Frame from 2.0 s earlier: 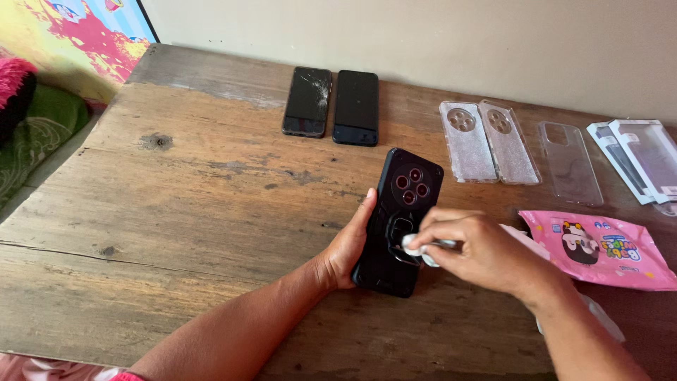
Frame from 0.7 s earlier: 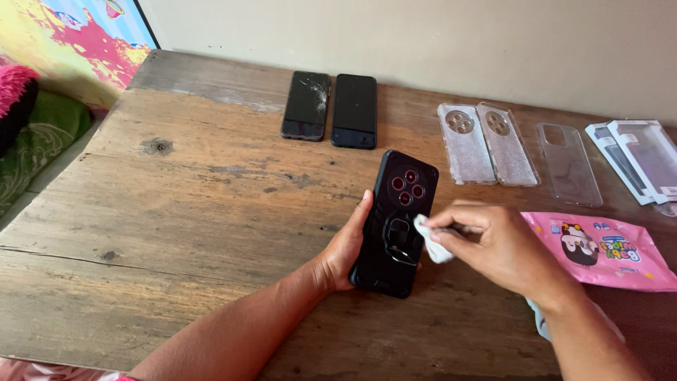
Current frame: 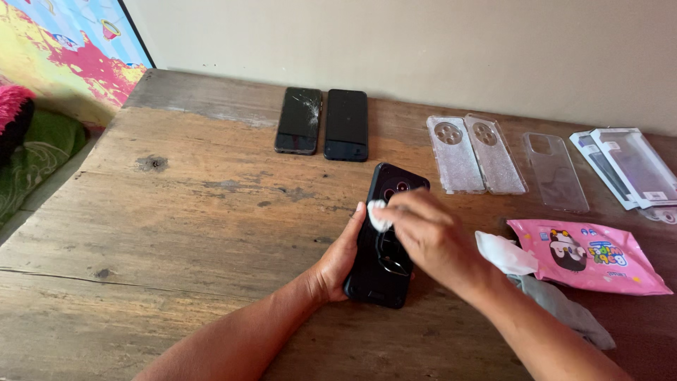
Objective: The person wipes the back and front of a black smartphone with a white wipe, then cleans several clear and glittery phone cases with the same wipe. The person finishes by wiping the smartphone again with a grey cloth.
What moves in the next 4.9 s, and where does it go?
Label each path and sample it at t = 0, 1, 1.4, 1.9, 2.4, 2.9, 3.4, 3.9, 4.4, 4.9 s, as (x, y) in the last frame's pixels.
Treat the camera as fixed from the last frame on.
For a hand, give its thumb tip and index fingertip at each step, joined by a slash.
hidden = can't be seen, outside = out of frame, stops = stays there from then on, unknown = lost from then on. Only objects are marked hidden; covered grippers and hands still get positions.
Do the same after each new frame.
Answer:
black smartphone in ring-stand case: (385, 237) (386, 237) (386, 238) (384, 234) (383, 232) (384, 232) (374, 219) (355, 206) (369, 206) (367, 208)
small crumpled white wipe: (379, 215) (397, 198) (397, 201) (402, 190) (400, 212) (407, 221) (392, 220) (363, 256) (348, 242) (396, 227)
left hand: (357, 204)/(398, 232) (359, 203)/(405, 228) (360, 204)/(404, 227) (356, 199)/(413, 224) (354, 199)/(404, 224) (354, 197)/(410, 225) (342, 188)/(391, 208) (312, 184)/(379, 192) (333, 185)/(391, 204) (328, 180)/(384, 195)
right hand: (386, 216)/(374, 212) (409, 208)/(397, 194) (409, 207)/(397, 198) (416, 198)/(403, 185) (408, 211)/(400, 210) (415, 216)/(409, 220) (400, 223)/(390, 217) (373, 258)/(358, 247) (352, 257)/(343, 244) (401, 229)/(393, 227)

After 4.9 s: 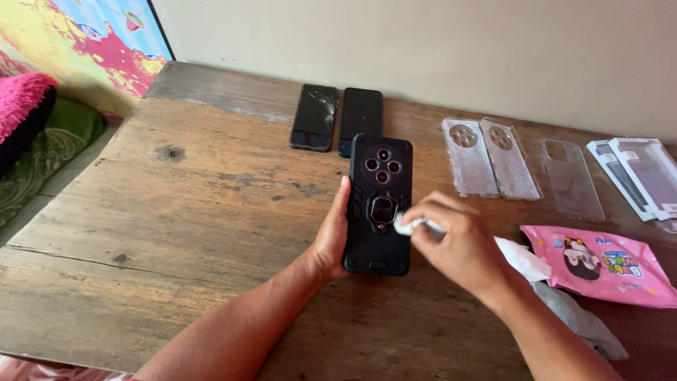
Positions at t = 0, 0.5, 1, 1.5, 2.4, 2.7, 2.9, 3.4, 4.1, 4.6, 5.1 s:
black smartphone in ring-stand case: (379, 205) (410, 223) (424, 237) (429, 246) (352, 200) (336, 193) (341, 196) (369, 209) (391, 214) (386, 193) (407, 157)
small crumpled white wipe: (408, 223) (449, 179) (420, 191) (434, 183) (401, 223) (369, 252) (337, 264) (390, 220) (380, 213) (413, 214) (421, 205)
left hand: (342, 176)/(396, 192) (369, 189)/(429, 216) (376, 198)/(434, 245) (387, 202)/(436, 247) (319, 166)/(386, 174) (309, 166)/(369, 167) (319, 169)/(379, 176) (350, 178)/(398, 197) (358, 187)/(399, 209) (340, 170)/(390, 185) (372, 149)/(388, 166)
right hand: (414, 226)/(406, 224) (461, 181)/(452, 166) (431, 202)/(413, 189) (450, 188)/(430, 178) (403, 230)/(396, 214) (373, 261)/(363, 251) (350, 279)/(339, 268) (406, 228)/(393, 220) (388, 221)/(373, 212) (415, 214)/(408, 209) (421, 209)/(413, 201)

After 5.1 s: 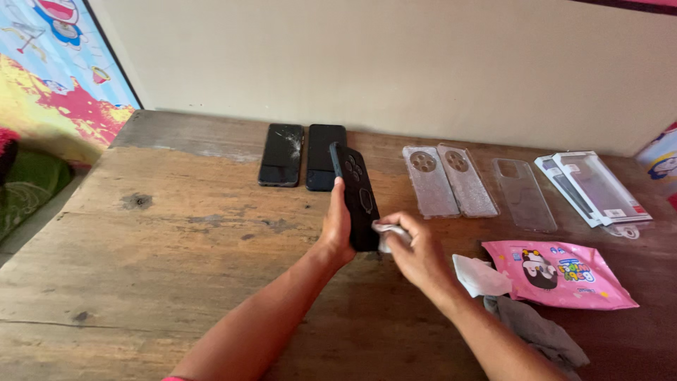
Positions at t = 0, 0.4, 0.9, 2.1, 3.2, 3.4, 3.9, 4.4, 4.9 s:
black smartphone in ring-stand case: (357, 197) (368, 179) (374, 167) (364, 152) (371, 158) stops
small crumpled white wipe: (388, 234) (398, 234) (410, 206) (402, 187) (392, 248) (389, 233) (375, 247) (426, 210) (392, 228)
glittery phone case with pink pattern: (431, 182) (431, 182) (431, 182) (431, 182) (386, 195) (378, 223) (392, 262) (395, 259) (389, 256)
left hand: (337, 182)/(357, 196) (366, 174)/(358, 180) (357, 164)/(355, 165) (380, 189)/(363, 175) (378, 212)/(377, 198) (363, 228)/(367, 216) (376, 268)/(381, 246) (375, 267)/(384, 240) (371, 263)/(374, 231)
right hand: (389, 239)/(381, 230) (385, 237)/(391, 213) (411, 191)/(404, 186) (403, 182)/(400, 178) (378, 252)/(381, 243) (397, 245)/(379, 230) (380, 249)/(376, 242) (427, 214)/(426, 203) (394, 233)/(390, 226)

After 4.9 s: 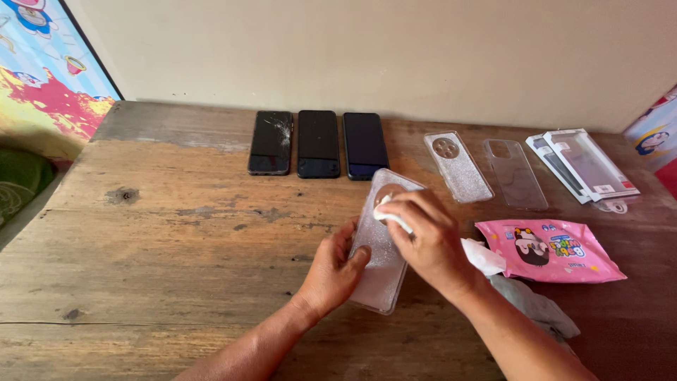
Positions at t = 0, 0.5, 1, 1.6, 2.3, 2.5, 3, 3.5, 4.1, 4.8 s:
small crumpled white wipe: (387, 213) (394, 220) (387, 226) (395, 224) (379, 216) (376, 229) (363, 220) (396, 200) (390, 197) (387, 196)
glittery phone case with pink pattern: (385, 241) (366, 221) (345, 202) (357, 210) (369, 216) (368, 220) (380, 231) (394, 249) (398, 255) (395, 258)
left hand: (368, 249)/(369, 217) (350, 234)/(352, 205) (333, 218)/(334, 196) (346, 224)/(338, 193) (350, 216)/(371, 215) (350, 216)/(370, 217) (366, 246)/(374, 215) (373, 265)/(382, 214) (377, 272)/(387, 224) (372, 270)/(374, 206)
right hand: (390, 217)/(385, 211) (394, 220)/(389, 215) (387, 231)/(381, 226) (378, 227)/(378, 219) (385, 222)/(373, 210) (374, 238)/(370, 219) (378, 233)/(369, 222) (399, 208)/(394, 200) (400, 202)/(392, 190) (402, 210)/(390, 195)

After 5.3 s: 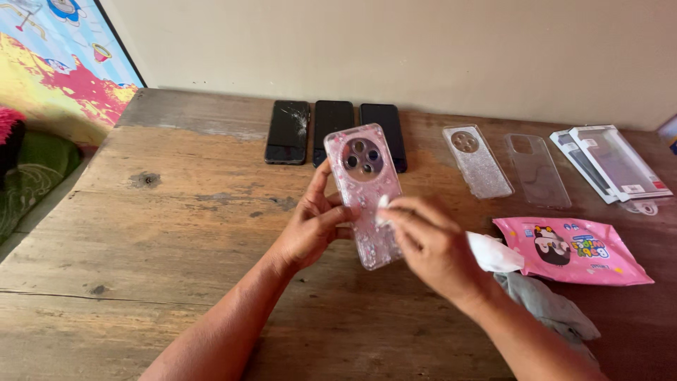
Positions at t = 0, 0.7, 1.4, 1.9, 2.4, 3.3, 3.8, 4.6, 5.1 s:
small crumpled white wipe: (383, 210) (361, 240) (385, 211) (373, 219) (370, 213) (391, 192) (426, 173) (430, 228) (426, 227)
glittery phone case with pink pattern: (365, 197) (357, 191) (366, 202) (367, 205) (373, 210) (409, 257) (404, 243) (389, 218) (387, 220)
left hand: (352, 211)/(335, 153) (344, 204)/(325, 154) (351, 213)/(334, 164) (351, 214)/(334, 168) (357, 222)/(343, 170) (388, 264)/(383, 203) (382, 254)/(379, 194) (370, 234)/(378, 186) (358, 205)/(363, 187)
right hand: (395, 226)/(383, 214) (373, 250)/(360, 242) (393, 223)/(383, 217) (382, 235)/(372, 228) (383, 233)/(372, 222) (396, 204)/(389, 190) (433, 183)/(423, 171) (418, 205)/(410, 201) (413, 212)/(402, 207)

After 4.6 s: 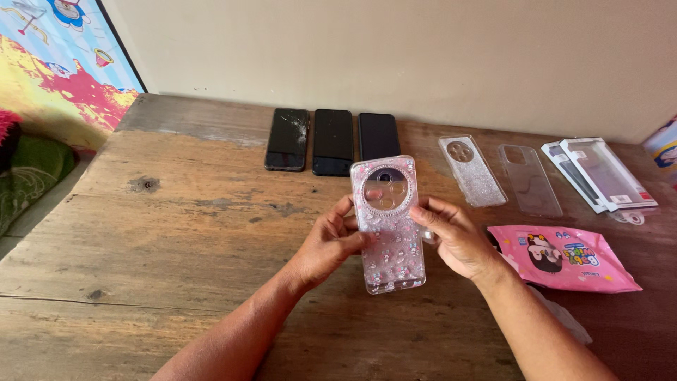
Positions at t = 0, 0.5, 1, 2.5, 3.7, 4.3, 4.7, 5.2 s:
small crumpled white wipe: (428, 234) (424, 233) hidden (432, 231) (412, 218) (388, 222) (387, 217) (398, 204)
glittery phone case with pink pattern: (388, 224) (386, 226) (386, 227) (394, 217) (381, 210) (385, 214) (392, 224) (410, 242)
left hand: (370, 240)/(377, 193) (358, 211)/(363, 194) (349, 199)/(352, 193) (380, 235)/(383, 224) (369, 224)/(373, 214) (373, 228)/(379, 217) (381, 235)/(386, 224) (393, 254)/(398, 240)
right hand: (417, 211)/(408, 208) (412, 218)/(401, 214) (412, 220)/(401, 218) (423, 205)/(417, 203) (407, 220)/(406, 212) (388, 237)/(384, 227) (392, 229)/(386, 219) (402, 216)/(395, 207)

